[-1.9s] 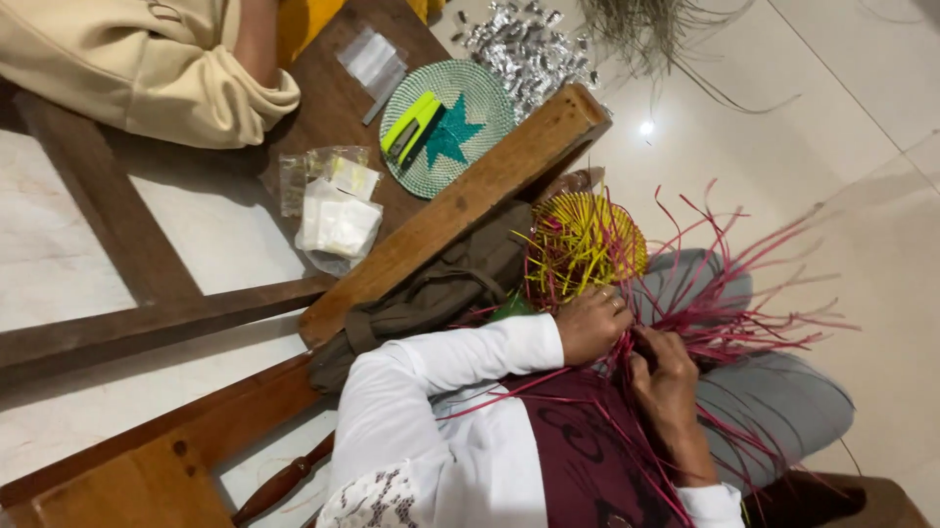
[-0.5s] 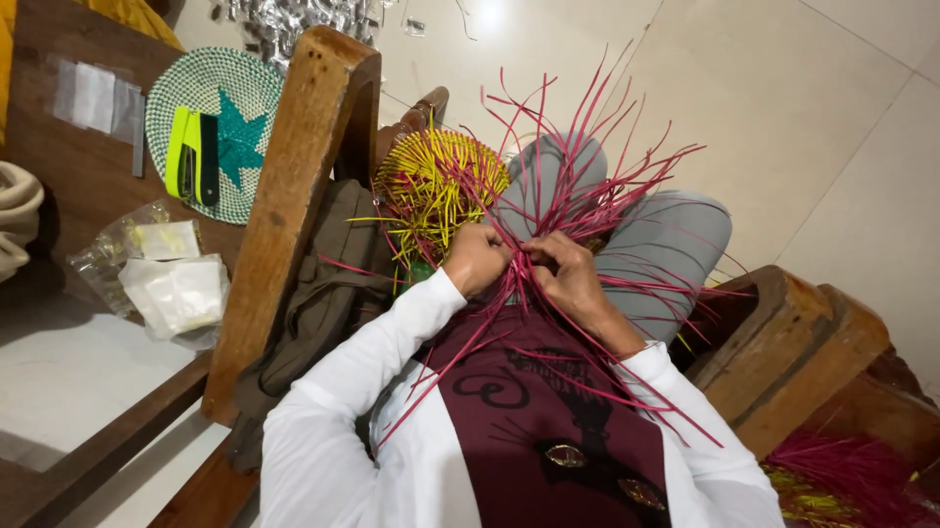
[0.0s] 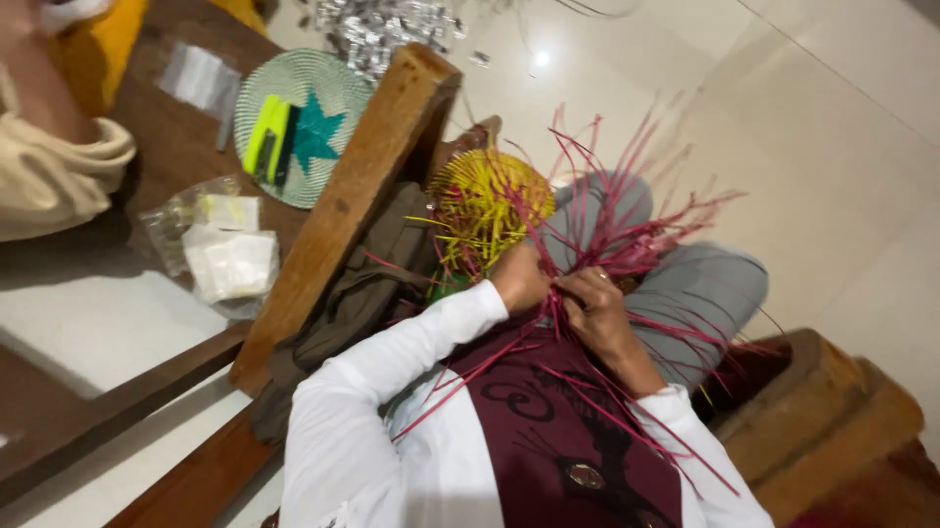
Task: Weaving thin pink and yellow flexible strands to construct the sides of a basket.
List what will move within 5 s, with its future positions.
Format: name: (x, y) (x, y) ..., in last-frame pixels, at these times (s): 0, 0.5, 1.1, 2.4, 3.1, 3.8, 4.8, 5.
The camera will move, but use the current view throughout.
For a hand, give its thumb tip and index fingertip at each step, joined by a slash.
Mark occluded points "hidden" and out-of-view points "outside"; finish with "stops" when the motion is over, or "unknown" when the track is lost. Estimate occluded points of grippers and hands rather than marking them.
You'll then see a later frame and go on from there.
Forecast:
partly woven pink strand basket: (558, 283) (572, 292) (581, 288) (582, 285) (584, 291) stops
left hand: (549, 276)/(542, 279) (558, 274)/(563, 288) (572, 289)/(569, 290) (572, 289)/(571, 294) (571, 294)/(569, 300) (570, 301)/(574, 298) (559, 301)/(563, 296) (561, 304)/(566, 299)
right hand: (569, 296)/(554, 286) (572, 305)/(565, 291) (581, 298)/(580, 286) (586, 290)/(586, 286) (584, 303)/(582, 293) (582, 304)/(582, 292) (581, 305)/(586, 293) (575, 307)/(572, 301)

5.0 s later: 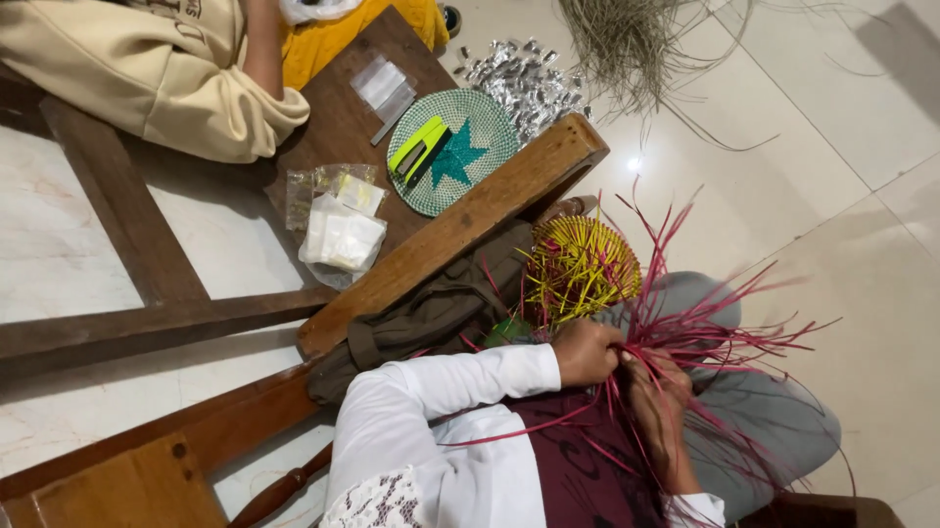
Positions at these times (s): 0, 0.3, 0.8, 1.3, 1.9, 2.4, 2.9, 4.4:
left hand: (614, 350)/(620, 348) (615, 354)/(620, 350) (610, 349)/(603, 353) (609, 344)/(600, 346) (609, 350)/(606, 355) (610, 349)/(604, 355) (610, 348)/(603, 353) (617, 339)/(606, 343)
right hand: (629, 356)/(626, 350) (626, 364)/(631, 354) (615, 377)/(618, 373) (618, 383)/(610, 379) (598, 393)/(598, 390) (602, 390)/(598, 389) (602, 384)/(601, 387) (604, 354)/(617, 360)

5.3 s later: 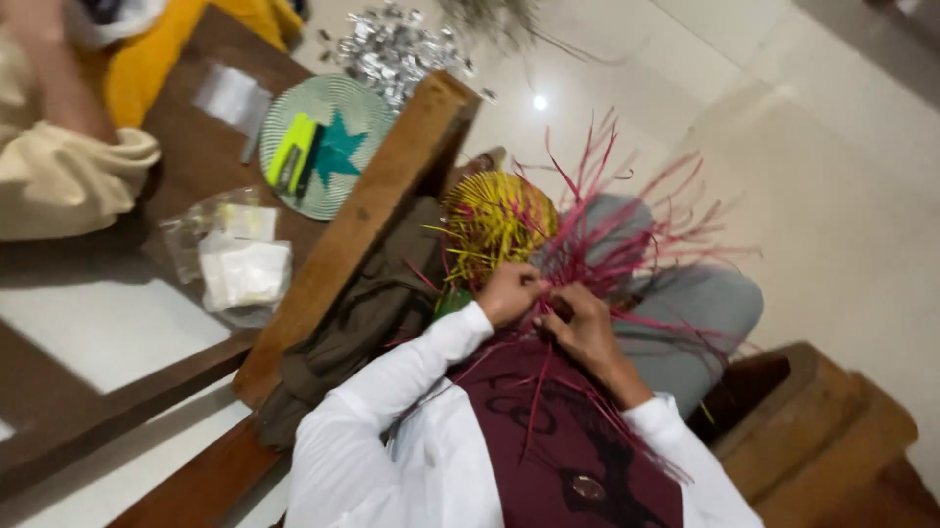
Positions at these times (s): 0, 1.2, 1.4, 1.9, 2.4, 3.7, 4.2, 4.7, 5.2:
left hand: (540, 284)/(541, 289) (528, 283)/(532, 282) (531, 281)/(532, 283) (537, 279)/(537, 283) (535, 284)/(538, 268) (534, 276)/(538, 286) (536, 275)/(542, 276) (543, 281)/(549, 278) (538, 282)/(545, 283)
right hand: (541, 317)/(549, 304) (547, 288)/(546, 280) (545, 308)/(553, 296) (538, 312)/(542, 297) (543, 283)/(540, 270) (552, 275)/(543, 260) (551, 290)/(544, 280) (554, 274)/(556, 266) (554, 282)/(553, 277)

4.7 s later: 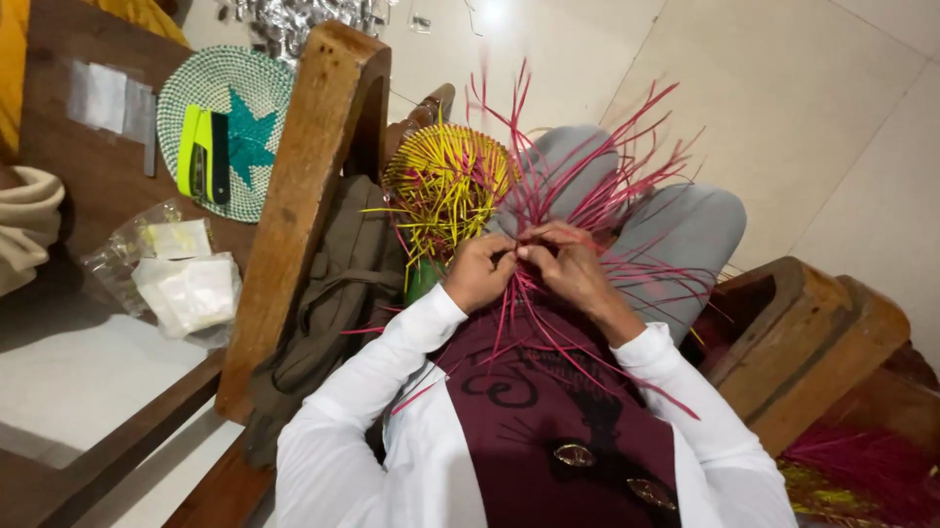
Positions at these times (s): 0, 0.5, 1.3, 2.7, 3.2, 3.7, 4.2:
left hand: (513, 253)/(520, 249) (509, 254)/(517, 254) (512, 253)/(514, 259) (515, 250)/(515, 250) (509, 244)/(510, 247) (515, 244)/(505, 258) (495, 247)/(503, 254)
right hand: (521, 247)/(522, 239) (521, 256)/(519, 251) (523, 259)/(524, 261) (530, 271)/(524, 268) (523, 284)/(524, 286) (512, 276)/(522, 262) (516, 254)/(510, 250)

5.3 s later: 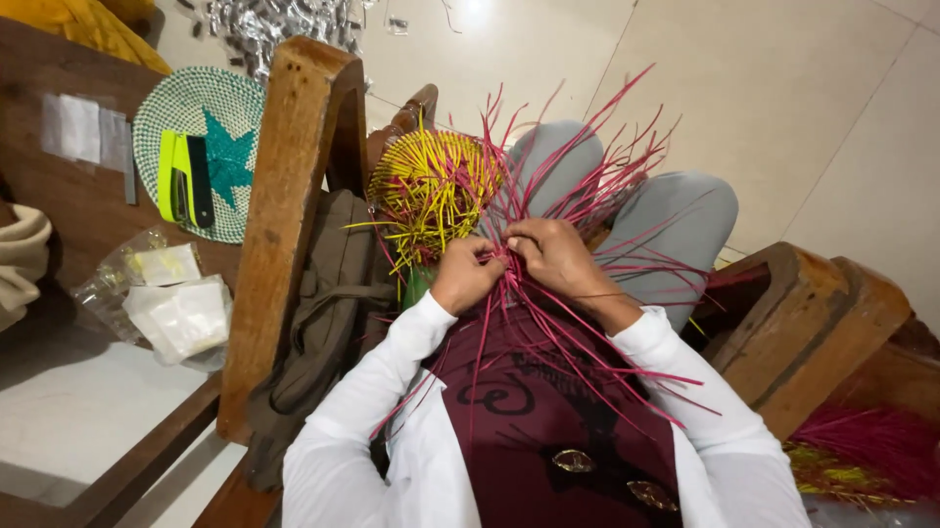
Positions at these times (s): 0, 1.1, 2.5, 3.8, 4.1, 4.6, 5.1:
partly woven pink strand basket: (510, 260) (513, 260) (529, 248) (522, 247) (525, 244) (523, 245) (514, 244)
left hand: (501, 262)/(502, 258) (501, 250)/(508, 265) (515, 245)/(510, 254) (511, 236)/(511, 232) (509, 233)/(511, 234) (500, 221)/(506, 234) (509, 230)/(508, 238)
right hand: (512, 244)/(504, 239) (533, 263)/(507, 251) (516, 285)/(493, 289) (530, 243)/(535, 236) (535, 276)/(526, 274) (542, 247)/(541, 241) (528, 255)/(513, 252)

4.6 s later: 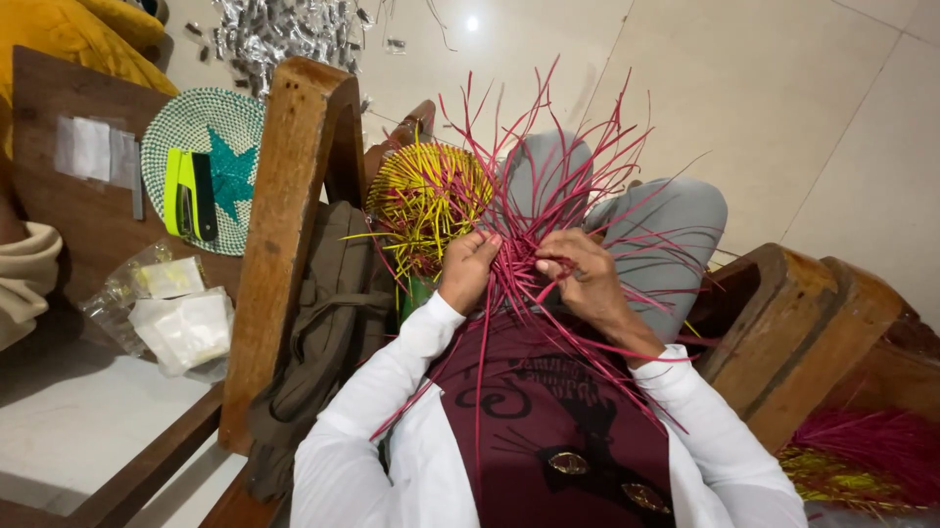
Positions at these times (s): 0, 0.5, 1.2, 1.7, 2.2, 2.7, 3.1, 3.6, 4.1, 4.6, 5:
partly woven pink strand basket: (519, 260) (510, 259) (509, 263) (504, 266) (506, 263) (499, 269) stops
left hand: (496, 237)/(502, 249) (504, 245)/(505, 253) (497, 202)/(492, 204) (487, 257)/(489, 257) (489, 253)/(488, 263) (479, 264)/(484, 267) (413, 284)/(410, 280) (411, 277)/(422, 260) (474, 256)/(472, 258) (479, 261)/(471, 255) (364, 291)/(359, 287)
right hand: (537, 260)/(536, 255) (524, 269)/(510, 267) (495, 297)/(515, 281) (497, 296)/(513, 282) (496, 281)/(505, 270) (493, 263)/(484, 253) (489, 256)/(487, 250) stops

